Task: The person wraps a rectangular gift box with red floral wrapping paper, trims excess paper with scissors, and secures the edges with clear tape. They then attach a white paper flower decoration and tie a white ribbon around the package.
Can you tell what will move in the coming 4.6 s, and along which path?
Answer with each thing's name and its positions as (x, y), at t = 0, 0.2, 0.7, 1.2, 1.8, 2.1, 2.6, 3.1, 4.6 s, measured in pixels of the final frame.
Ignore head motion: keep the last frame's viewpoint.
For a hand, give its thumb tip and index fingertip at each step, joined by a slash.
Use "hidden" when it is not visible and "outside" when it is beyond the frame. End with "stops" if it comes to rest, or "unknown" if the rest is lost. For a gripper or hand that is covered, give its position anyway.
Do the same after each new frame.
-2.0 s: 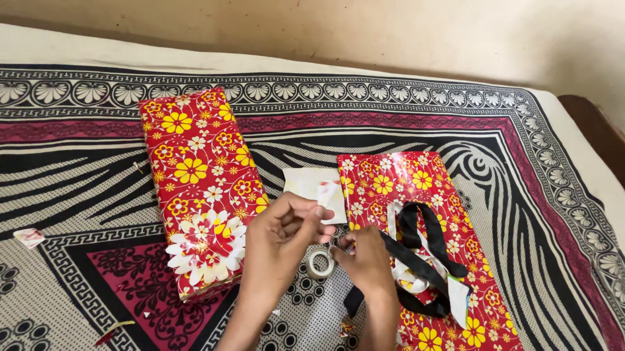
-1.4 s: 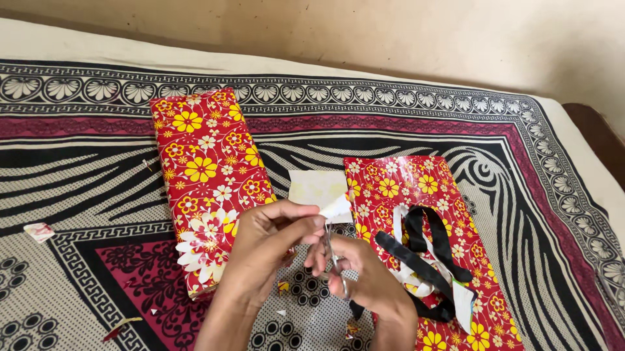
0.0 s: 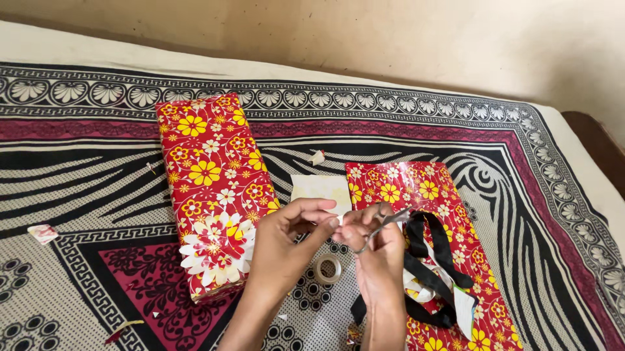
small metal scissors: (379, 227) (375, 227) (366, 225) (322, 237) (315, 241) (315, 240) (317, 234) (314, 235) (319, 241)
small paper flower cutout: (338, 220) (338, 223) (331, 224) (313, 200) (313, 197) (313, 194) (318, 192) (313, 196) (310, 209)
left hand: (333, 224)/(335, 206) (330, 230)/(329, 220) (322, 228)/(320, 220) (309, 207)/(313, 207) (309, 206)/(307, 200) (309, 204)/(308, 195) (311, 206)/(309, 191) (304, 208)/(305, 192) (303, 206)/(288, 175)
right hand: (347, 228)/(363, 222) (346, 224)/(363, 220) (333, 225)/(354, 220) (313, 261)/(307, 266) (303, 258)/(303, 258) (300, 254)/(306, 258) (300, 250)/(303, 250) (302, 255)/(302, 261) (308, 267)/(319, 271)

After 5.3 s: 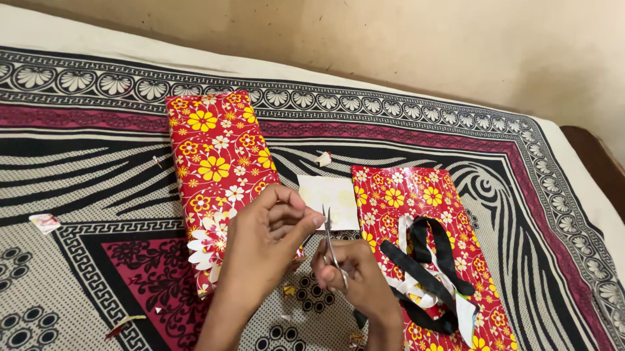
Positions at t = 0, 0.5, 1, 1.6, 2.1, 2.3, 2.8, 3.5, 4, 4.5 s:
small metal scissors: (330, 246) (333, 251) (334, 249) (333, 251) (330, 251) (328, 248) (335, 258) (391, 252) (340, 253) (336, 257)
small paper flower cutout: (322, 219) (325, 224) (326, 219) (325, 221) (321, 221) (320, 219) (326, 228) (343, 224) (338, 231) (333, 234)
left hand: (319, 219)/(306, 211) (316, 223)/(302, 214) (321, 221)/(320, 214) (319, 222)/(318, 217) (315, 222)/(315, 216) (314, 221)/(312, 205) (317, 228)/(316, 213) (337, 230)/(338, 217) (330, 234)/(335, 239) (328, 237)/(329, 239)
right hand: (323, 273)/(325, 284) (330, 280)/(336, 290) (329, 278)/(332, 286) (325, 278)/(334, 288) (318, 276)/(336, 290) (316, 275)/(329, 289) (332, 292)/(336, 293) (341, 232)/(344, 233) (320, 283)/(320, 283) (320, 293)/(322, 286)

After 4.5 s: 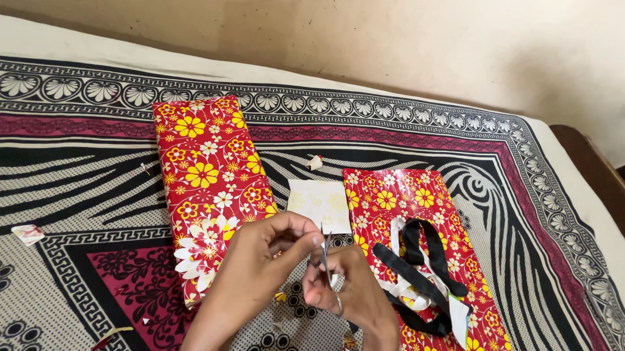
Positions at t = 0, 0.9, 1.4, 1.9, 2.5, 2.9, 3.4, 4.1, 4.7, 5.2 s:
small metal scissors: (326, 261) (337, 260) (376, 254) (353, 239) (323, 251) (320, 253) (317, 249) (324, 247) (318, 254) (318, 253)
small paper flower cutout: (322, 239) (317, 232) (320, 228) (319, 226) (318, 228) (317, 228) (314, 226) (321, 225) (313, 236) (313, 237)
left hand: (317, 242)/(319, 244) (313, 232)/(314, 230) (316, 233)/(318, 225) (314, 231)/(319, 232) (313, 231)/(316, 236) (313, 232)/(313, 240) (310, 230)/(312, 237) (316, 228)/(321, 236) (310, 239)/(309, 243) (311, 239)/(309, 245)
right hand: (309, 300)/(313, 292) (306, 251)/(315, 264) (325, 229)/(327, 225) (319, 236)/(317, 246) (296, 276)/(310, 271) (295, 280)/(311, 274) (292, 271)/(306, 278) (302, 258)/(316, 276) (304, 287)/(308, 286) (301, 287)/(308, 282)

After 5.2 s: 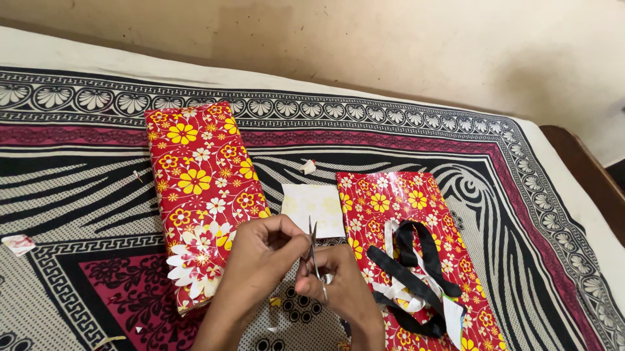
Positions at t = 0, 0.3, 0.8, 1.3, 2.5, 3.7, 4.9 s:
small metal scissors: (312, 255) (310, 256) (329, 246) (324, 258) stops
small paper flower cutout: (309, 239) (304, 237) (303, 226) (308, 226) (318, 219) (316, 216) (300, 226)
left hand: (307, 241)/(304, 247) (302, 240)/(300, 248) (299, 227)/(303, 231) (300, 223)/(309, 215) (313, 226)/(305, 219) (311, 225)/(308, 209) (298, 232)/(290, 215)
right hand: (297, 289)/(305, 284) (292, 287)/(304, 283) (320, 246)/(326, 247) (332, 234)/(335, 213) (323, 227)/(320, 223) (319, 224)/(316, 219) (307, 234)/(304, 229)

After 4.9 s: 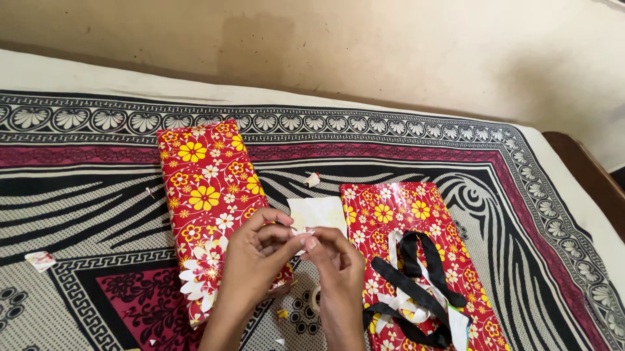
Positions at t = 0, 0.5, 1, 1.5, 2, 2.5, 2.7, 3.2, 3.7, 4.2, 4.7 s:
small paper flower cutout: (303, 235) (309, 237) (304, 235) (282, 239) (244, 250) (232, 253) (239, 256) (229, 260) (220, 271) (222, 263) (233, 265)
left hand: (301, 241)/(292, 225) (305, 241)/(298, 224) (299, 240)/(295, 224) (286, 247)/(285, 231) (230, 251)/(230, 227) (218, 258)/(220, 247) (224, 270)/(233, 258) (219, 269)/(222, 258) (191, 258)/(200, 244) (210, 255)/(207, 238) (225, 270)/(216, 238)
right hand: (310, 243)/(307, 238) (316, 241)/(314, 233) (314, 243)/(312, 239) (291, 246)/(293, 244) (259, 263)/(256, 256) (239, 270)/(240, 263) (245, 266)/(247, 257) (243, 270)/(241, 259) (235, 284)/(225, 275) (244, 280)/(232, 257) (322, 289)/(332, 272)

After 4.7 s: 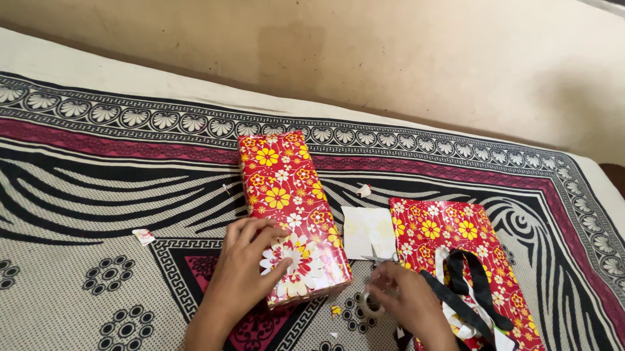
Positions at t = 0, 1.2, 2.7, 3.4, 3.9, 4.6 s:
roll of clear tape: (371, 303) (356, 266) (346, 267) (353, 275) (358, 274) (372, 258)
left hand: (289, 262)/(282, 234) (352, 294)/(344, 267) (332, 278)/(338, 248) (344, 289)/(348, 286) (342, 295)/(352, 280) (339, 275)/(338, 249)
right hand: (368, 291)/(377, 277) (357, 291)/(363, 276) (350, 284)/(356, 272) (363, 265)/(365, 248) (369, 264)/(371, 246) (381, 264)/(390, 253)

